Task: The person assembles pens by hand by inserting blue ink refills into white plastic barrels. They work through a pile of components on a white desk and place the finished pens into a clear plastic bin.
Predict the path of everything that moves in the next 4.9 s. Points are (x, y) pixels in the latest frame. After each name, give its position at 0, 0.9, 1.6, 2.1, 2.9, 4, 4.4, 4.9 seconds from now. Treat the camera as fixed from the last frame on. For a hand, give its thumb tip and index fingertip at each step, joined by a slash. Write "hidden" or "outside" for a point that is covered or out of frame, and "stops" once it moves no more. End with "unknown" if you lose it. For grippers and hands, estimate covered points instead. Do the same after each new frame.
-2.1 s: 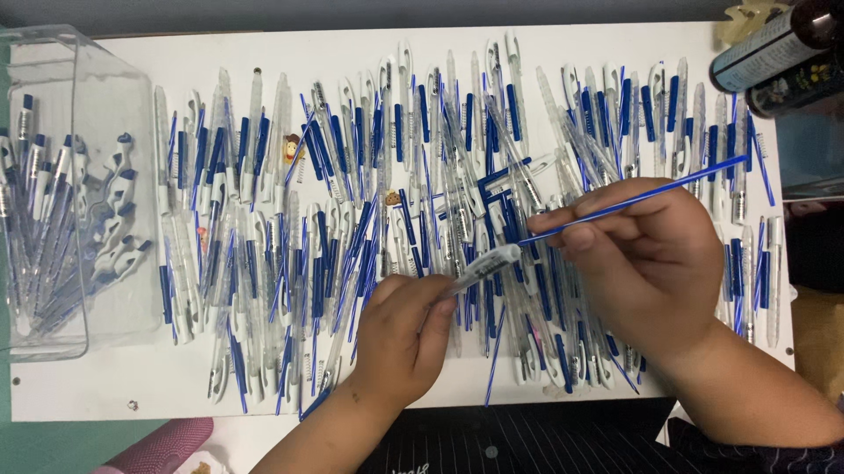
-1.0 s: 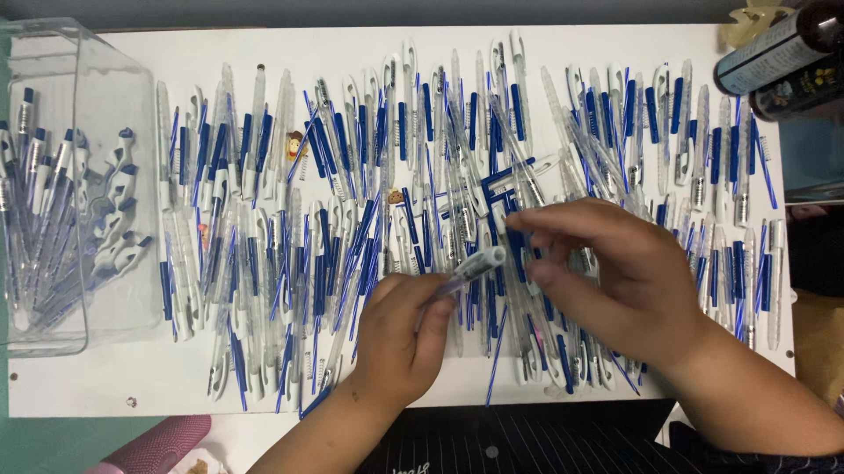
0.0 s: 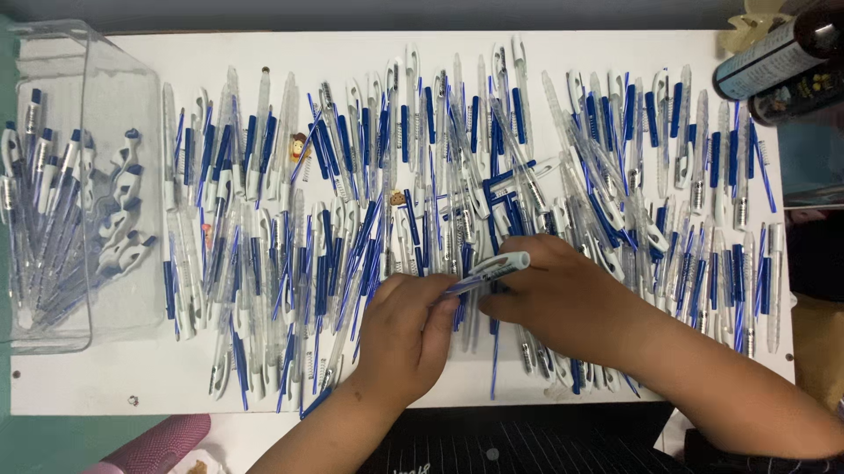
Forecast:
clear pen barrel with white clip: (480, 275) (489, 281) (495, 290) (490, 302) (514, 326) (516, 317) (518, 342) (520, 357)
dark blue pen plunger: hidden (564, 266) hidden hidden (598, 328) (598, 305) (611, 324) (612, 347)
left hand: (449, 303)/(458, 280) (451, 301)/(453, 287) (464, 309)/(465, 298) (468, 313)/(464, 310) (473, 329)/(479, 321) (479, 341)/(482, 330) (480, 372)/(479, 355) (477, 378)/(478, 366)
right hand: (529, 318)/(488, 308) (593, 273)/(579, 259) (557, 289)/(536, 270) (519, 337)/(539, 233) (648, 232)/(585, 141) (601, 305)/(595, 292) (623, 325)/(610, 307) (621, 347)/(604, 330)

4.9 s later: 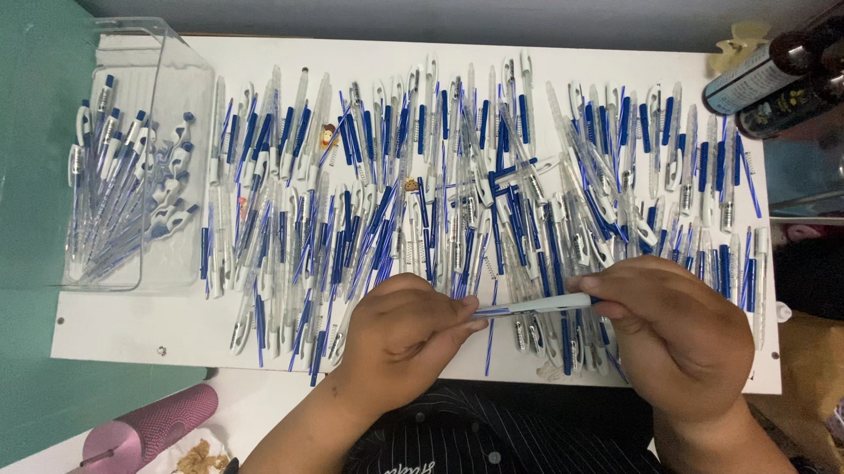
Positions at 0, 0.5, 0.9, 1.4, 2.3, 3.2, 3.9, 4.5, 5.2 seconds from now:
clear pen barrel with white clip: hidden hidden hidden hidden (460, 158) (453, 271) (456, 265) (473, 277) (459, 267)
left hand: (476, 326)/(477, 314) (479, 330)/(476, 313) (490, 334)/(484, 325) (28, 210)/outside (429, 235)/(428, 209) (449, 283)/(460, 255) (452, 273)/(465, 244) (465, 284)/(480, 260) (460, 280)/(470, 251)
right hand: (603, 301)/(589, 286) (573, 313)/(569, 277) (530, 320)/(574, 227) (693, 232)/(703, 211) (495, 201)/(509, 205) (502, 278)/(500, 257) (536, 260)/(528, 254) (522, 283)/(516, 272) (504, 385)/(500, 380)

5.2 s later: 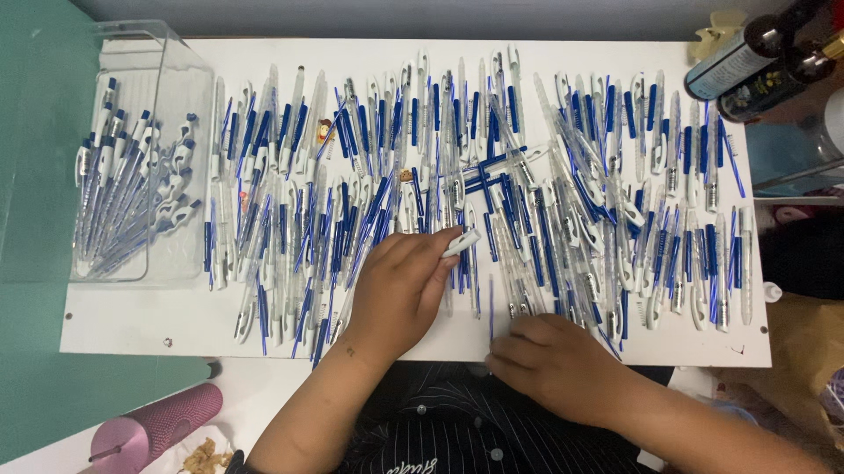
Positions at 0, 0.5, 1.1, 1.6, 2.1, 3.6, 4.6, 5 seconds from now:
clear pen barrel with white clip: (450, 249) (470, 282) (466, 284) (471, 281) (442, 254) (519, 240) stops
thin blue ink refill: (491, 313) (650, 312) (586, 334) (585, 314) hidden hidden hidden hidden
dark blue pen plunger: hidden hidden hidden hidden hidden (615, 215) (586, 214) (575, 213)
left hand: (450, 262)/(460, 233) (466, 291)/(485, 269) (462, 287)/(479, 267) (463, 284)/(482, 264) (440, 261)/(452, 231) (516, 251)/(535, 219) (519, 255)/(543, 232) (518, 249)/(538, 227)
right hand: (498, 365)/(493, 360) (717, 335)/(735, 324) (604, 362)/(644, 351) (620, 332)/(643, 323) (518, 234)/(511, 207) (625, 218)/(635, 202) (586, 217)/(588, 204) (574, 217)/(564, 207)

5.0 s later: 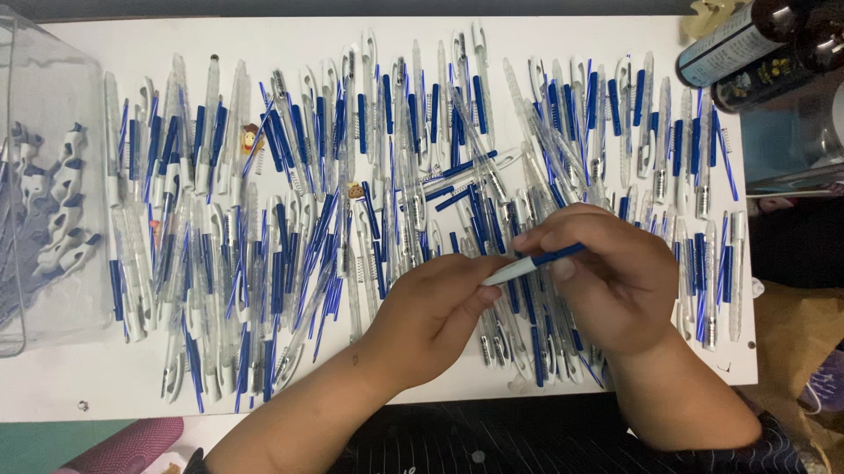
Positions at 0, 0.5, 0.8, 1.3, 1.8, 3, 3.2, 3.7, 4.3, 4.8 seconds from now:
clear pen barrel with white clip: (491, 279) (492, 283) (515, 337) (501, 294) (498, 307) (497, 298) (503, 299) outside hidden hidden
dark blue pen plunger: (558, 254) (550, 255) (554, 266) (562, 286) (566, 293) hidden hidden hidden hidden hidden
left hand: (491, 293)/(513, 261) (496, 297)/(516, 268) (491, 328)/(519, 313) (483, 301)/(490, 281) (502, 324)/(521, 304) (493, 311)/(519, 307) (501, 315)/(517, 298) outside (252, 249)/(297, 210) (372, 215)/(390, 216)
right hand: (557, 259)/(545, 245) (576, 244)/(551, 240) (585, 386)/(571, 359) (559, 290)/(540, 268) (579, 297)/(534, 276) (546, 273)/(530, 259) (547, 276)/(516, 254) (747, 238)/(742, 188) (578, 316)/(571, 272) (600, 296)/(586, 266)

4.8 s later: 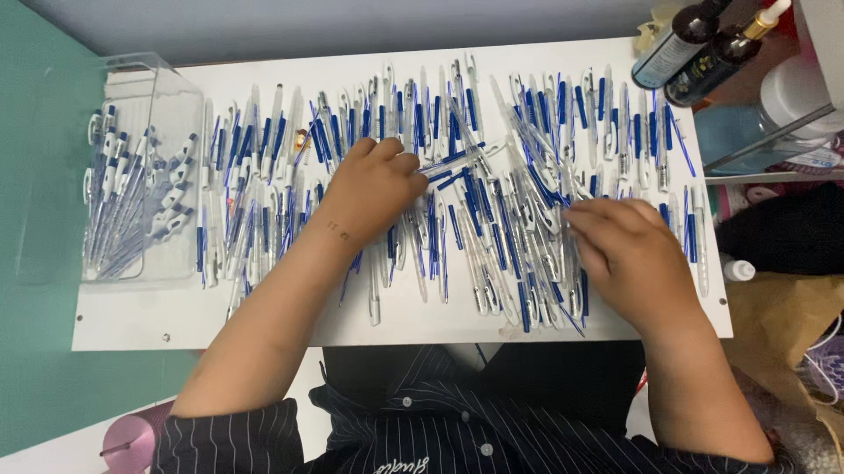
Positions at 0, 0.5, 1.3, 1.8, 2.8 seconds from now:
clear pen barrel with white clip: hidden (376, 233) (375, 245) (383, 234) (426, 260)
left hand: (395, 191)/(409, 190) (373, 236)/(384, 216) (374, 258)/(377, 242) (381, 244)/(382, 231) (435, 262)/(461, 237)
right hand: (578, 240)/(563, 214) (582, 316)/(582, 306) (581, 312)/(591, 308) (438, 200)/(441, 198) (472, 241)/(451, 235)

